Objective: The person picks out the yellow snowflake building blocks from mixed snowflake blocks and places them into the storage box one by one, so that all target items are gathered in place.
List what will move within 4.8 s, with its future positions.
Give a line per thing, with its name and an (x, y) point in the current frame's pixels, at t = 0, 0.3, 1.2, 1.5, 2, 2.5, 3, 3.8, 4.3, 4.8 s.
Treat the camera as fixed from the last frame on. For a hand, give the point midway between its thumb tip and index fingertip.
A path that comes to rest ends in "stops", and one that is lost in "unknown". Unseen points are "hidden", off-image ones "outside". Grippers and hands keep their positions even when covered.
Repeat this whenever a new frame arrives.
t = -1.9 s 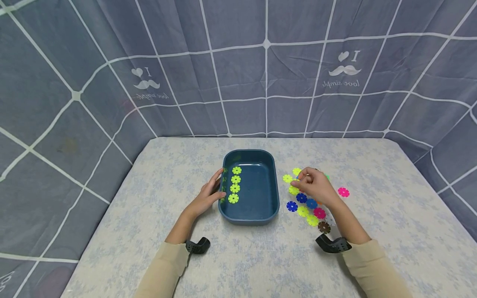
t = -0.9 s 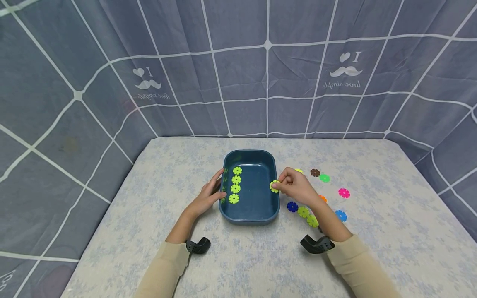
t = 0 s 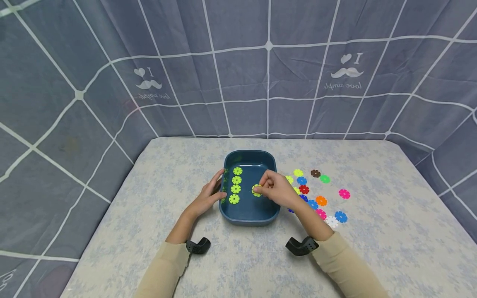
yellow snowflake block: (256, 190) (251, 192) (236, 201) (234, 206) (235, 211) stops
right hand: (255, 189) (249, 191) (233, 200) (229, 205) (230, 212) (230, 211) (232, 211) (231, 206) (233, 201) (241, 191)

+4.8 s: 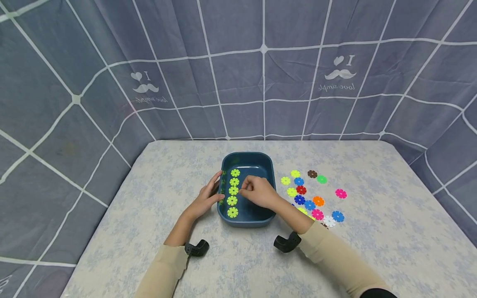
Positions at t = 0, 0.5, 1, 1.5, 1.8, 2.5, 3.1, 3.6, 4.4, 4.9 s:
right hand: (239, 192) (254, 179) (271, 168) (286, 164) (291, 164) (297, 172) (294, 174) (294, 174) (291, 171) (289, 166)

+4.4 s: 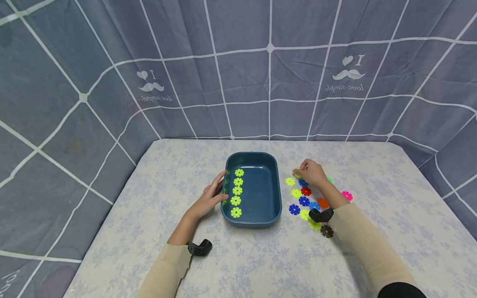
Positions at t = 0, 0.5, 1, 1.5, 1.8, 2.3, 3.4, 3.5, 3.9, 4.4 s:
yellow snowflake block: (299, 175) (296, 171) (291, 165) (281, 160) (274, 158) (263, 159) (247, 164) (247, 164) (248, 167) (248, 171)
right hand: (296, 172) (293, 167) (289, 162) (279, 156) (271, 153) (260, 154) (244, 161) (244, 161) (245, 163) (245, 169)

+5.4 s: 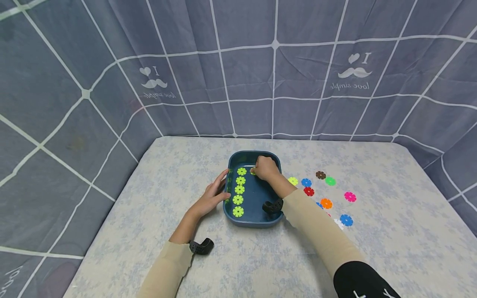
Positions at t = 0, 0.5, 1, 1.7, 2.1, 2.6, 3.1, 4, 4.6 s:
right hand: (251, 171) (251, 168) (250, 163) (259, 157) (267, 157) (275, 161) (285, 167) (294, 177) (292, 180)

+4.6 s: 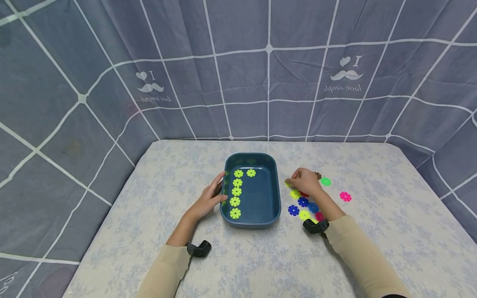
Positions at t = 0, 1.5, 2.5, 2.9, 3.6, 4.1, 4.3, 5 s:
yellow snowflake block: (290, 183) (289, 175) (280, 167) (272, 166) (258, 172) (252, 176) (250, 177) (250, 180)
right hand: (288, 181) (286, 171) (277, 161) (269, 162) (255, 169) (249, 173) (247, 174) (246, 178)

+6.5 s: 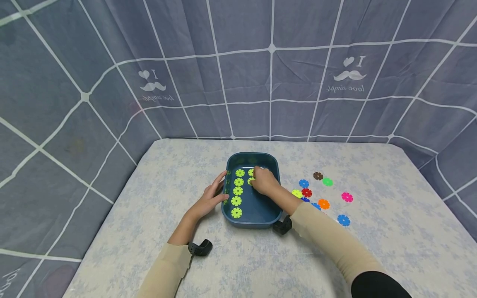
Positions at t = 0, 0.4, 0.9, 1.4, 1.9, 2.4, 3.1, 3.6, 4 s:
right hand: (250, 179) (249, 180) (248, 180) (245, 180) (253, 179) (262, 177) (279, 180) (289, 185) (295, 187)

